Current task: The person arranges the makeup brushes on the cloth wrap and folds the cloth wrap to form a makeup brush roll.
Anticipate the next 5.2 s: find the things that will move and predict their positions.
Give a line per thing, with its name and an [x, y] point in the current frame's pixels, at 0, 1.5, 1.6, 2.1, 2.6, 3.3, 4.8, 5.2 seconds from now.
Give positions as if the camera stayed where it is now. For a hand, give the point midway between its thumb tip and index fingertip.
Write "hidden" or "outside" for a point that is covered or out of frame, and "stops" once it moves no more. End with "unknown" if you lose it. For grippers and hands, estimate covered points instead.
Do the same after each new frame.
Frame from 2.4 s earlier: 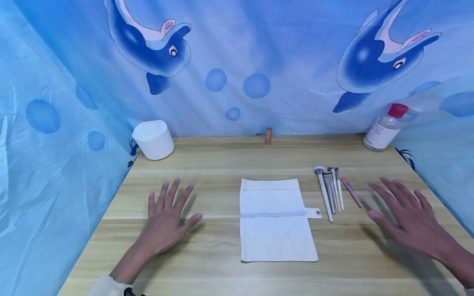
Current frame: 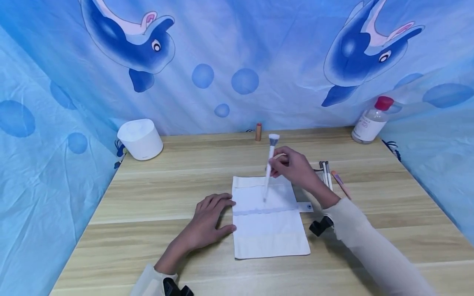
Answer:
large white brush with fluffy gray head: [269, 168] [243, 204] [243, 205] [243, 208] [242, 211] stops
wide flat silver brush: [321, 189] [321, 189] [321, 189] [321, 189] [321, 189] hidden [308, 175] [290, 168]
right hand: [267, 159] [239, 192] [238, 194] [238, 194] [238, 201] [288, 173] [302, 164] [288, 155]

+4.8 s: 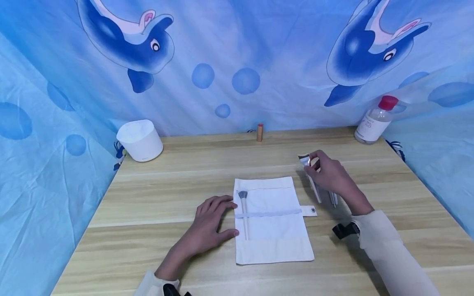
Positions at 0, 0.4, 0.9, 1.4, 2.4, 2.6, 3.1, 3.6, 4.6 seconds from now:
wide flat silver brush: [311, 178] [293, 171] [272, 178] [260, 188] [258, 218] stops
right hand: [304, 165] [290, 156] [272, 162] [260, 175] [256, 204] [256, 207] [282, 180] [331, 170] [329, 170]

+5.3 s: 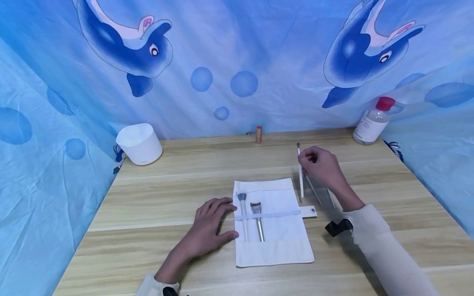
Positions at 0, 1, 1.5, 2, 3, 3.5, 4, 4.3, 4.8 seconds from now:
thin white brush with rounded brown tip: [301, 170] [270, 188] [268, 204] [268, 212] [270, 220] stops
thin brush with long dark tip: [313, 187] [313, 187] [313, 187] [313, 187] [313, 187] [313, 187] [315, 186] [317, 183] [302, 175]
right hand: [298, 158] [267, 178] [262, 187] [261, 193] [280, 183] [311, 171] [306, 180] [309, 175] [295, 163]

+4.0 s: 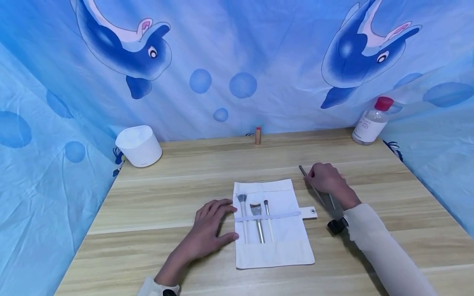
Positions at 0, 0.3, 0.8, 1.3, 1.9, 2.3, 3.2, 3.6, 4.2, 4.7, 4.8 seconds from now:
thin brush with long dark tip: [312, 185] [313, 182] [299, 175] [284, 181] [277, 192] [277, 206] [280, 217] stops
right hand: [305, 181] [308, 175] [294, 164] [281, 169] [273, 180] [271, 191] [272, 205] [275, 205] [290, 184] [320, 179] [319, 179]

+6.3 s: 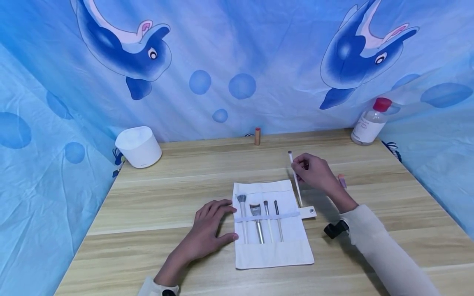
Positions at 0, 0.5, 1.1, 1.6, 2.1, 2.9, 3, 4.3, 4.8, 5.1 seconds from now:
thin white brush with small angled tip: [295, 178] [284, 182] [282, 192] [283, 197] [284, 199] [286, 217] [287, 218] stops
small pink brush: [344, 185] [344, 185] [344, 185] [344, 185] [344, 185] [344, 185] [344, 185] [343, 187] [328, 176] [316, 176]
right hand: [290, 166] [280, 171] [277, 177] [277, 182] [278, 182] [279, 202] [280, 204] [341, 188] [326, 171] [312, 166]

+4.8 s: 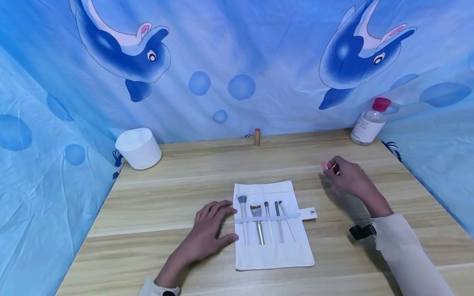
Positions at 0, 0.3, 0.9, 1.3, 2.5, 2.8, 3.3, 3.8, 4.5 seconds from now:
white cloth brush wrap: [271, 224] [271, 224] [271, 224] [271, 224] [271, 224] [271, 224] [270, 226] [270, 216] [259, 207]
large white brush with fluffy gray head: [245, 220] [245, 220] [245, 220] [245, 220] [245, 220] [245, 220] [245, 220] [248, 225] [264, 231]
wide flat silver brush: [258, 224] [258, 224] [258, 224] [258, 224] [258, 224] [258, 224] [258, 224] [261, 219] [268, 215]
thin white brush with rounded brown tip: [270, 223] [270, 223] [270, 223] [270, 223] [270, 223] [270, 223] [270, 223] [270, 212] [265, 206]
thin brush with long dark tip: [279, 222] [279, 222] [279, 222] [279, 222] [279, 222] [279, 222] [279, 222] [277, 208] [262, 198]
thin white brush with small angled tip: [287, 221] [287, 221] [287, 221] [287, 221] [287, 221] [287, 221] [287, 221] [281, 202] [261, 194]
small pink brush: [328, 176] [316, 176] [294, 189] [292, 196] [296, 223] [296, 223] [296, 223] [288, 199] [261, 184]
right hand: [325, 171] [312, 166] [290, 179] [289, 188] [294, 209] [291, 203] [246, 264] [271, 255] [294, 228]

